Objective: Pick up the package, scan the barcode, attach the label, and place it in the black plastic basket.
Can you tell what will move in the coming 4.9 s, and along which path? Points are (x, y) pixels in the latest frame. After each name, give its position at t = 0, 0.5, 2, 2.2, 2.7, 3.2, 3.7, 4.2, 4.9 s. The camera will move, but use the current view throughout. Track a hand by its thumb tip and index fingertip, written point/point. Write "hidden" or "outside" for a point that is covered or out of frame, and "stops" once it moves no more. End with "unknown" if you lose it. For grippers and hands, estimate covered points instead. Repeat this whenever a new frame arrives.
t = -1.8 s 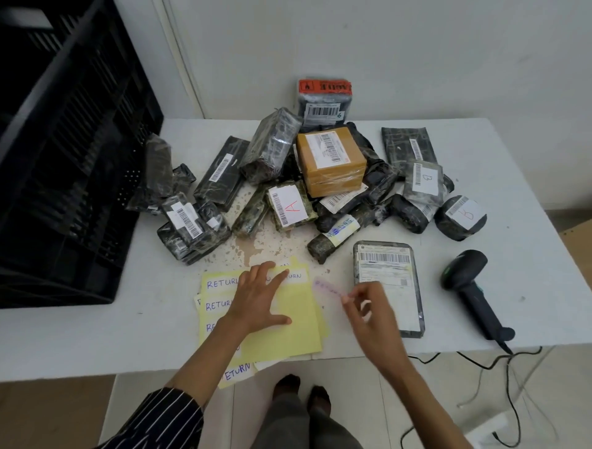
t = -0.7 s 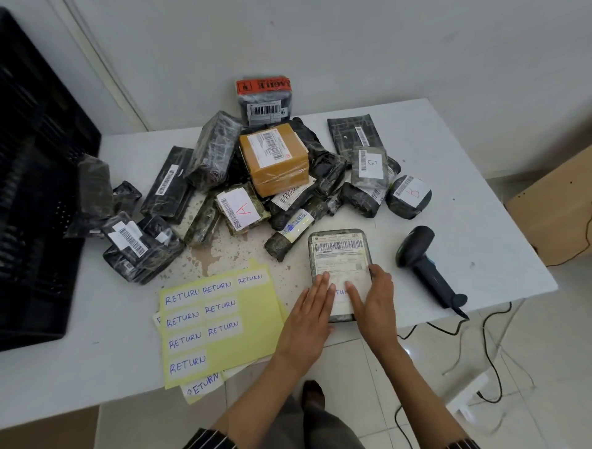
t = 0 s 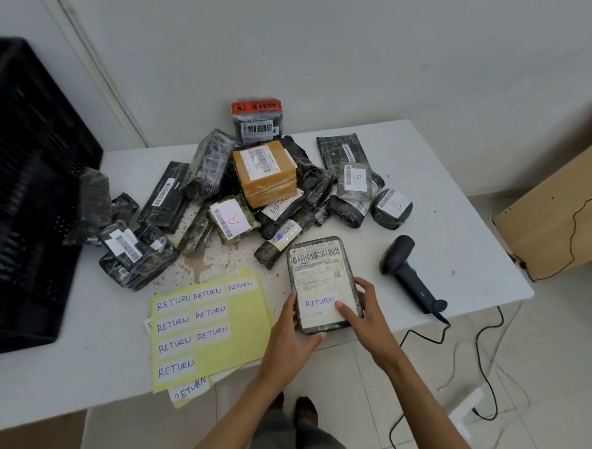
flat black package with large white shipping label: (323, 284) (223, 222) outside (8, 152) (36, 174) (42, 167) (29, 169) (29, 169) hidden
long narrow black wrapped package: (94, 197) (94, 197) (94, 197) (94, 197) (94, 197) (94, 197) (94, 197) (90, 193) (173, 189)
white RETURN sticker: (320, 302) (213, 249) outside outside (20, 180) (22, 173) (15, 171) (7, 168) hidden
left hand: (324, 331)/(300, 287) (213, 271)/(175, 233) outside outside/(11, 178) (30, 190)/(43, 205) (24, 178)/(48, 182) outside (92, 203)/(80, 215) (143, 191)/(167, 200)
right hand: (336, 301)/(347, 279) (257, 238)/(266, 210) outside outside outside outside (97, 166)/(96, 163) (117, 206)/(108, 216) (200, 164)/(207, 154)

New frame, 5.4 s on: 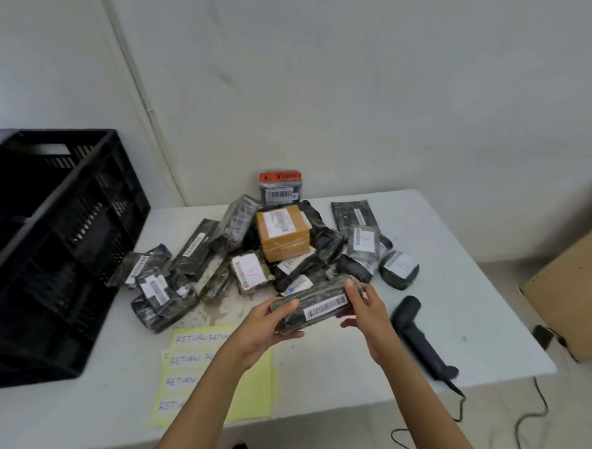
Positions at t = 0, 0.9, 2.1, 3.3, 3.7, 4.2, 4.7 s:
long narrow black wrapped package: (317, 305) (325, 289) (323, 332) (313, 337) stops
black handheld barcode scanner: (418, 335) (381, 325) (395, 328) stops
white RETURN sticker: (248, 341) (248, 341) (248, 341) (248, 341) (248, 341) (248, 341) (233, 347)
left hand: (298, 302)/(301, 303) (302, 277)/(310, 291) (301, 315)/(301, 330) (255, 382)/(241, 347) (253, 370)/(238, 331) (246, 372)/(224, 338) (248, 371)/(222, 334)
right hand: (345, 283)/(344, 286) (367, 334)/(374, 332) (383, 337)/(399, 333) (267, 347)/(269, 338) (267, 351)/(266, 340) (258, 349)/(255, 341) (256, 343)/(246, 344)

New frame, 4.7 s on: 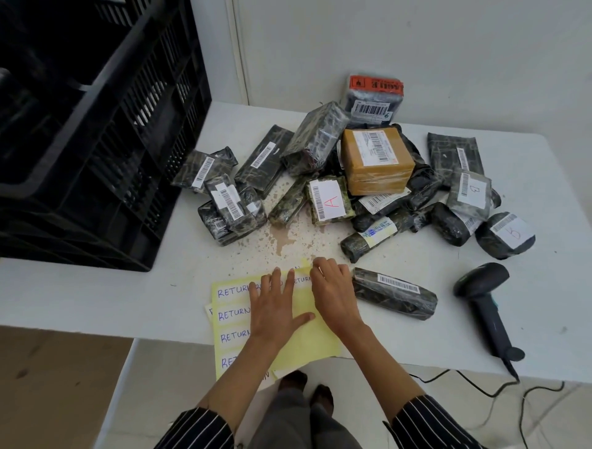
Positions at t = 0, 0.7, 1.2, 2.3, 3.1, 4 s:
long narrow black wrapped package: (394, 293) (394, 293) (393, 291) (392, 287) (395, 286) outside
white RETURN sticker: (302, 279) (360, 273) (389, 295) (387, 284) (383, 277) outside
left hand: (316, 307)/(291, 263) (315, 300)/(298, 258) (388, 313)/(387, 271) (385, 269)/(373, 274) (376, 257)/(378, 257) outside
right hand: (326, 280)/(317, 280) (379, 275)/(383, 277) (410, 296)/(415, 297) (414, 275)/(419, 281) (418, 275)/(416, 274) outside

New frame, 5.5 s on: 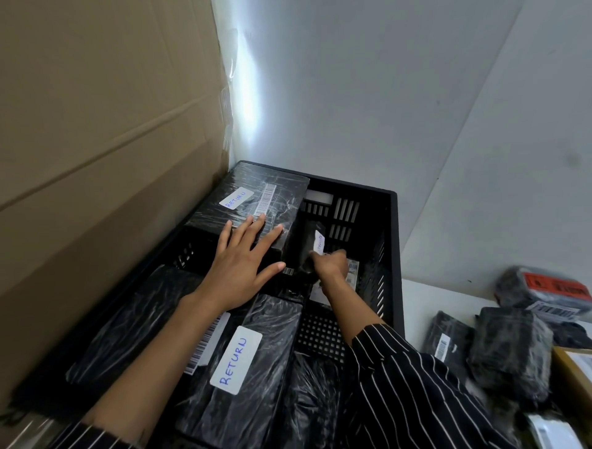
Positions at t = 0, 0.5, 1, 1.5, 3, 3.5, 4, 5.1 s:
long narrow black wrapped package: (313, 245) (315, 244) (334, 264) (330, 265) hidden hidden hidden hidden
white RETURN sticker: (319, 243) (318, 242) (335, 258) (332, 258) hidden hidden hidden hidden
left hand: (287, 259)/(280, 224) (284, 261)/(279, 221) (288, 261)/(281, 221) (284, 263)/(281, 219) outside/(523, 439) outside outside outside
right hand: (309, 251)/(331, 255) (294, 253)/(316, 253) (322, 276)/(344, 266) (318, 279)/(335, 265) outside outside outside outside

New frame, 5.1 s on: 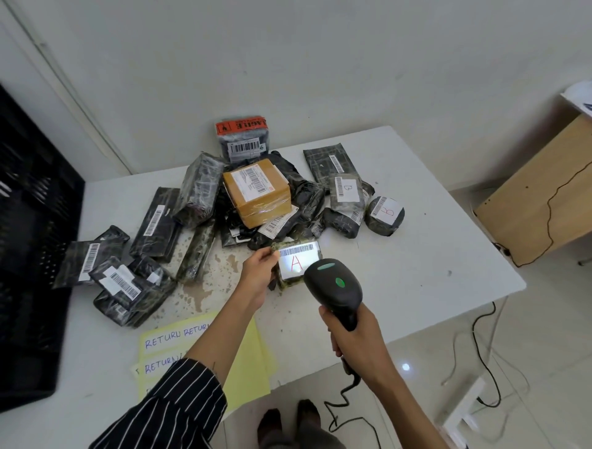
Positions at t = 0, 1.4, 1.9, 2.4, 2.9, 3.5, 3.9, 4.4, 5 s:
small olive package marked A: (298, 261) (310, 307) stops
black handheld barcode scanner: (340, 301) (370, 278) stops
white RETURN sticker: (209, 347) (209, 347) (209, 347) (209, 347) (209, 347) (212, 350) (309, 307) stops
left hand: (276, 253)/(276, 247) (287, 295)/(284, 293) (229, 374)/(217, 320) (223, 371)/(202, 327) (222, 370)/(200, 328) (214, 369)/(192, 320) (243, 329)/(242, 301) (299, 365)/(301, 320) (312, 357)/(293, 302)
right hand: (321, 308)/(328, 316) (354, 304)/(374, 290) (232, 354)/(228, 351) (215, 347)/(215, 335) (215, 340)/(216, 335) (227, 339)/(224, 343) (319, 304)/(318, 304) (317, 298)/(318, 298) (303, 303)/(324, 284)

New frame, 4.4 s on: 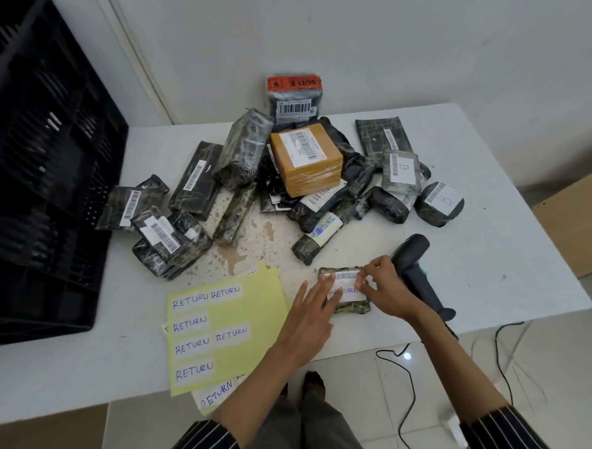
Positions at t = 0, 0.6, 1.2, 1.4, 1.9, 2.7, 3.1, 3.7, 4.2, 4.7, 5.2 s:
small olive package marked A: (344, 289) (343, 288) (340, 292) (335, 286) (179, 191) outside (30, 106) (70, 117) outside outside hidden
gray plastic-wrapped box package: (244, 149) (244, 149) (244, 149) (244, 149) (244, 149) (244, 149) (244, 149) (244, 149) (244, 149) (242, 147) (232, 133)
white RETURN sticker: (345, 291) (345, 291) (338, 294) (332, 288) (179, 194) outside (46, 110) (81, 120) hidden hidden hidden
left hand: (327, 345)/(335, 300) (340, 339)/(329, 281) (329, 304)/(312, 280) (318, 291)/(309, 269) (158, 204)/(131, 178) outside (26, 84)/(12, 80) (62, 127)/(65, 99) outside (214, 131)/(221, 145) (150, 88)/(193, 115)
right hand: (356, 281)/(357, 281) (339, 284)/(363, 267) (359, 280)/(358, 274) (356, 272)/(354, 267) (222, 181)/(226, 170) outside outside outside (96, 123)/(91, 112) (228, 152)/(265, 159) (262, 169)/(262, 135)

